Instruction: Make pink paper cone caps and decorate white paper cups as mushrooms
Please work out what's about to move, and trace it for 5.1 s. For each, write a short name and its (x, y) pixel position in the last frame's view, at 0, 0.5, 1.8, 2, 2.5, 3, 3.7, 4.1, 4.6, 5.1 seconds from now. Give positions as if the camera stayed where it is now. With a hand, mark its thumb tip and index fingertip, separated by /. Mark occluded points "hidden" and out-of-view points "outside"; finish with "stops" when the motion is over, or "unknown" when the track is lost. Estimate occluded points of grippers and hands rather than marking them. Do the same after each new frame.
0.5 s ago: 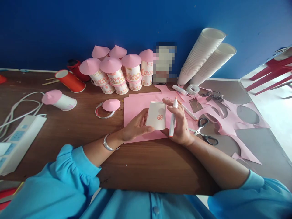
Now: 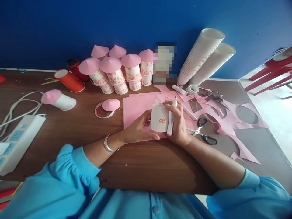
white paper cup with red flower drawings: (160, 118) (155, 112) (153, 115) stops
left hand: (160, 138)/(161, 113) (147, 119)/(156, 112) (148, 124)/(158, 117) (152, 127)/(158, 114) (149, 123)/(159, 116) (150, 123)/(158, 113) (151, 124)/(159, 114) (152, 122)/(157, 113) (155, 127)/(158, 114) (150, 124)/(159, 117)
right hand: (160, 121)/(165, 106) (157, 129)/(169, 103) (154, 131)/(164, 105) (154, 128)/(163, 107) (154, 131)/(163, 106) (153, 133)/(162, 106) (153, 130)/(162, 106) stops

